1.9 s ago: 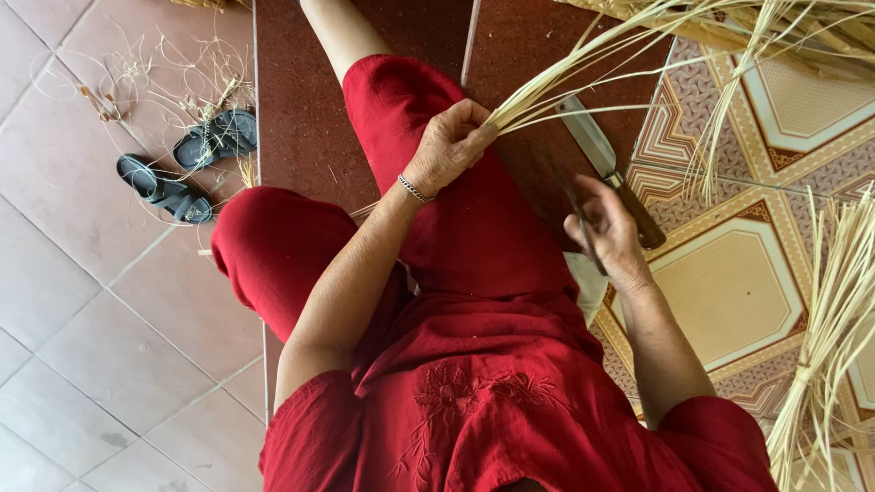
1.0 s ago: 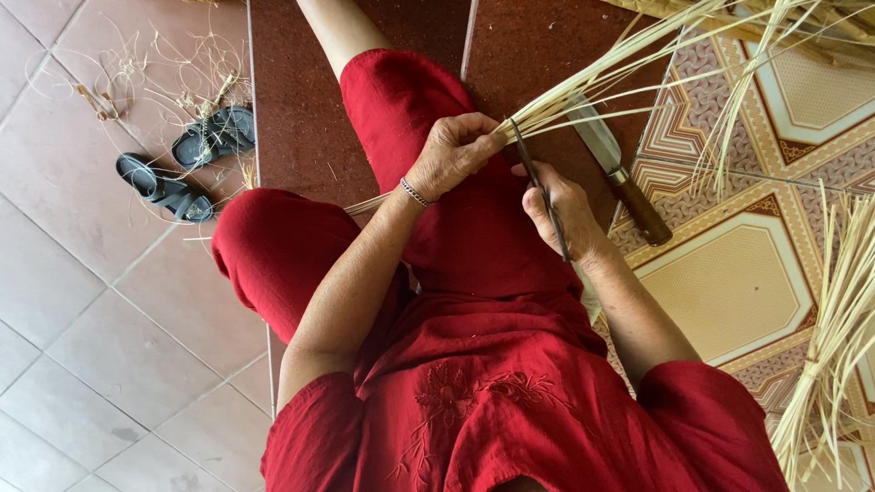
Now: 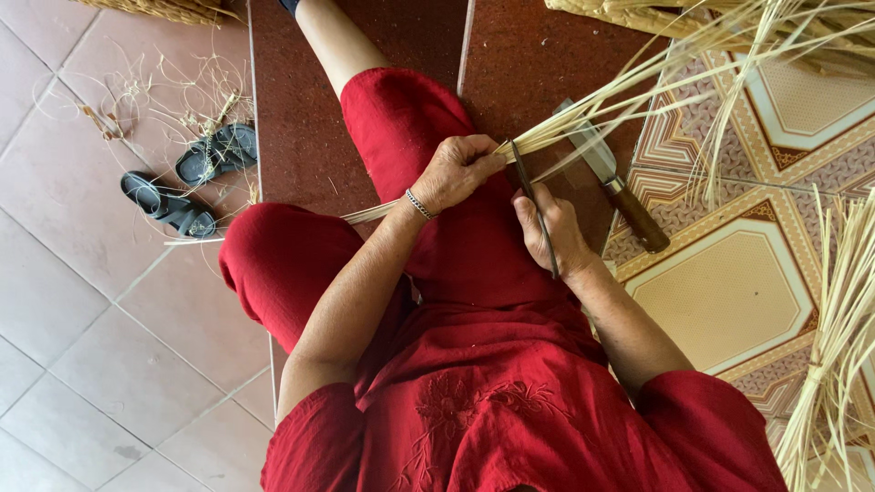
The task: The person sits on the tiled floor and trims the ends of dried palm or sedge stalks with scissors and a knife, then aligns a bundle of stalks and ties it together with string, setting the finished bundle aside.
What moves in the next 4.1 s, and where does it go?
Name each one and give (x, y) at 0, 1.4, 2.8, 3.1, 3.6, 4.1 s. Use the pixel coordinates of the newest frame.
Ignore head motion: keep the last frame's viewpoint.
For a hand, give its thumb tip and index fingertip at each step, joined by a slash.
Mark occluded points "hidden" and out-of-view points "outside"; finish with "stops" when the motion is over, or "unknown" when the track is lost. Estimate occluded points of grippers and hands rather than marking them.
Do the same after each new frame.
black metal scissors: (533, 209) (536, 202) (541, 191) stops
long bunch of pale strips: (526, 142) (511, 155) (505, 155) (500, 154) stops
right hand: (521, 200)/(519, 198) (522, 191)/(521, 198) (533, 176)/(515, 184) (526, 183)/(521, 178) (521, 182)/(529, 191) (520, 179)/(521, 190)

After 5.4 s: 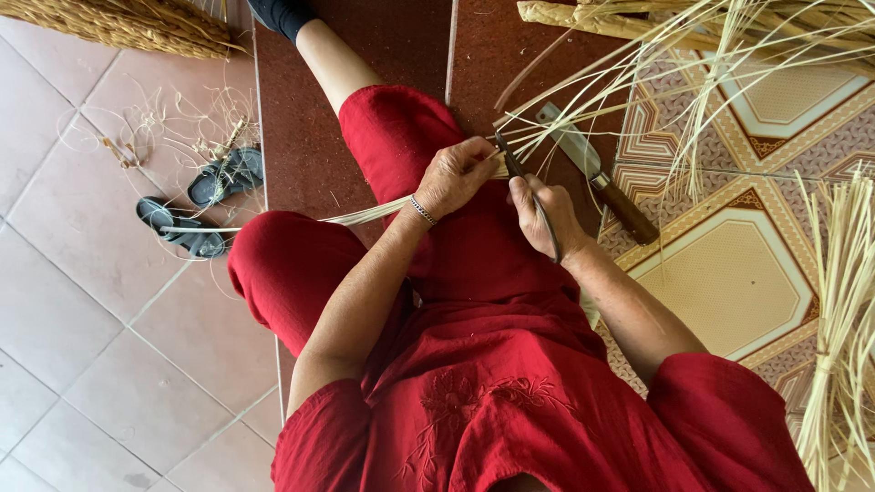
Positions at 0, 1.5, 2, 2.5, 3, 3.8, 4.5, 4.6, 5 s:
black metal scissors: (529, 195) hidden hidden hidden (612, 285) stops
long bunch of pale strips: (485, 164) hidden hidden (308, 149) (811, 176) (858, 260) outside outside (853, 180)
loose bunch of pale strips: (622, 71) (622, 71) (622, 71) (622, 71) (622, 71) (622, 71) (662, 17) (666, 29) (680, 39)
left hand: (495, 161)/(493, 159) (334, 14)/(311, 19) unknown
right hand: (517, 184)/(514, 201) (463, 225)/(481, 116) (385, 139)/outside (447, 203)/(431, 201) (784, 202)/(750, 216) outside/(851, 244) (857, 238)/(845, 223) (850, 227)/(837, 212) (806, 174)/(790, 162)

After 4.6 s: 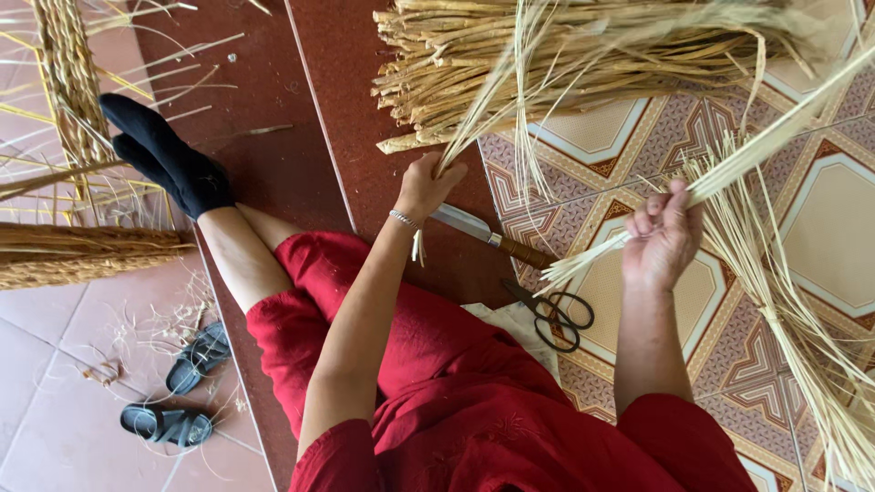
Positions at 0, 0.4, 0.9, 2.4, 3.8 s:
long bunch of pale strips: (711, 182) (670, 162) (591, 144) (646, 136) (487, 246)
loose bunch of pale strips: (472, 123) (473, 129) (481, 149) (418, 107) (410, 223)
left hand: (463, 160)/(454, 165) (450, 164)/(455, 173) (469, 184)/(469, 196) (409, 124)/(423, 136) (466, 218)/(475, 225)
right hand: (691, 194)/(675, 187) (638, 170)/(625, 166) (571, 154)/(566, 151) (625, 150)/(603, 140) (464, 177)/(447, 167)

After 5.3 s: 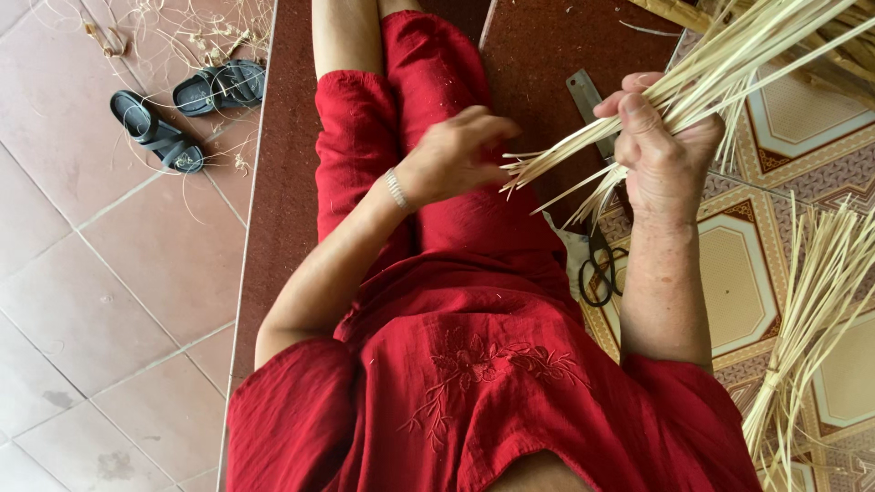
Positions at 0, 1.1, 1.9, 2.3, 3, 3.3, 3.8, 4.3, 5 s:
long bunch of pale strips: (608, 180) (610, 182) (604, 183) (604, 184) (635, 163) (635, 139) (647, 128) (732, 127) (735, 133)
loose bunch of pale strips: (656, 102) (659, 100) (649, 101) (646, 102) (645, 91) (619, 83) (598, 69) (620, 29) (624, 22)
left hand: (501, 174)/(504, 141) (494, 195)/(483, 189) (498, 193)/(503, 177) (502, 190)/(496, 198) (531, 132)/(547, 116) (555, 146)/(573, 162) (563, 132)/(573, 141) (617, 73)/(638, 77) (618, 76)/(639, 80)
right hand: (632, 97)/(632, 92) (637, 92)/(635, 88) (627, 92)/(624, 86) (624, 95)/(624, 89) (673, 52)/(670, 49) (667, 15)/(669, 18) (690, 18)/(679, 12) (621, 163)/(631, 157) (614, 157)/(623, 153)

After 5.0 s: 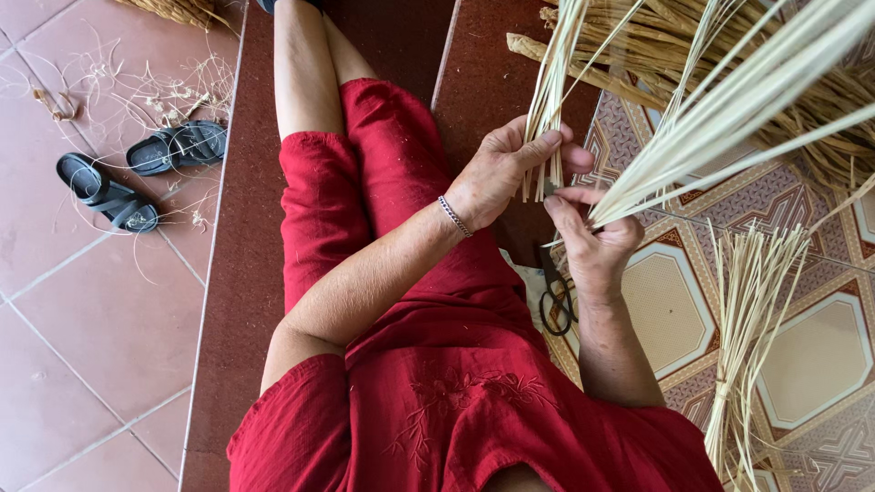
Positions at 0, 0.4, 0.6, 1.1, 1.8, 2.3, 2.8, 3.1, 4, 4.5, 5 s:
long bunch of pale strips: (649, 175) (633, 158) (647, 179) (648, 177) (662, 192) (658, 188) (693, 178) (651, 154) (631, 142) (606, 148) (592, 153)
loose bunch of pale strips: (550, 89) (544, 88) (546, 88) (552, 90) (546, 86) (553, 90) (545, 87) (571, 107) (587, 127) (605, 144) (592, 150)
left hand: (550, 131)/(568, 134) (548, 130)/(563, 129) (550, 134)/(568, 134) (557, 143)/(574, 143) (551, 125)/(569, 127) (558, 136)/(575, 136) (546, 130)/(561, 132) (534, 150)/(554, 171) (529, 186)/(537, 193) (531, 193)/(548, 195) (538, 201)/(537, 215)
right hand: (556, 198)/(563, 195) (556, 198)/(556, 196) (561, 201)/(560, 198) (567, 193)/(567, 195) (595, 200)/(591, 201) (572, 198)/(573, 199) (667, 168)/(640, 173) (688, 118)/(647, 111) (688, 90)/(657, 67) (691, 85)/(656, 70) (685, 86)/(652, 79)

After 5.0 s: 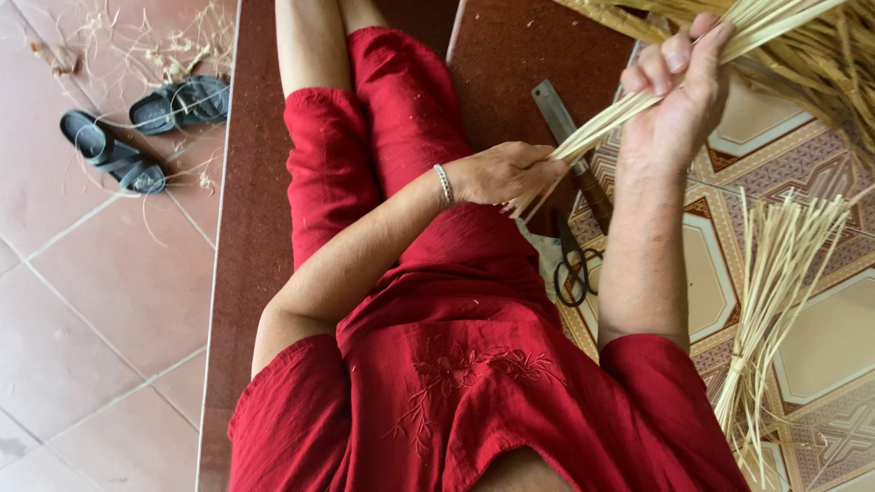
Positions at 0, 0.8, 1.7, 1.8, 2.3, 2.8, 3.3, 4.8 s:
long bunch of pale strips: (622, 112) (579, 77) (438, 116) (427, 130) (455, 113) (435, 96) outside (360, 114)
loose bunch of pale strips: (622, 109) (579, 77) (438, 116) (427, 130) (455, 113) (435, 96) outside (360, 114)
thin tied bundle of pale strings: (745, 43) (745, 43) (745, 43) (745, 43) (745, 43) (745, 43) outside outside
left hand: (560, 165)/(557, 181) (433, 147)/(439, 152) (231, 211)/(239, 207) (227, 218)/(226, 212) (330, 201)/(291, 122) (416, 122)/(412, 101) (337, 29)/(348, 30) (329, 148)/(334, 131)
right hand: (734, 34)/(697, 26) (692, 19)/outside (569, 19)/(537, 40) (543, 36)/(508, 74) (485, 62)/(461, 110) (444, 106)/(429, 90) (578, 48)/(590, 25) (421, 142)/(386, 51)

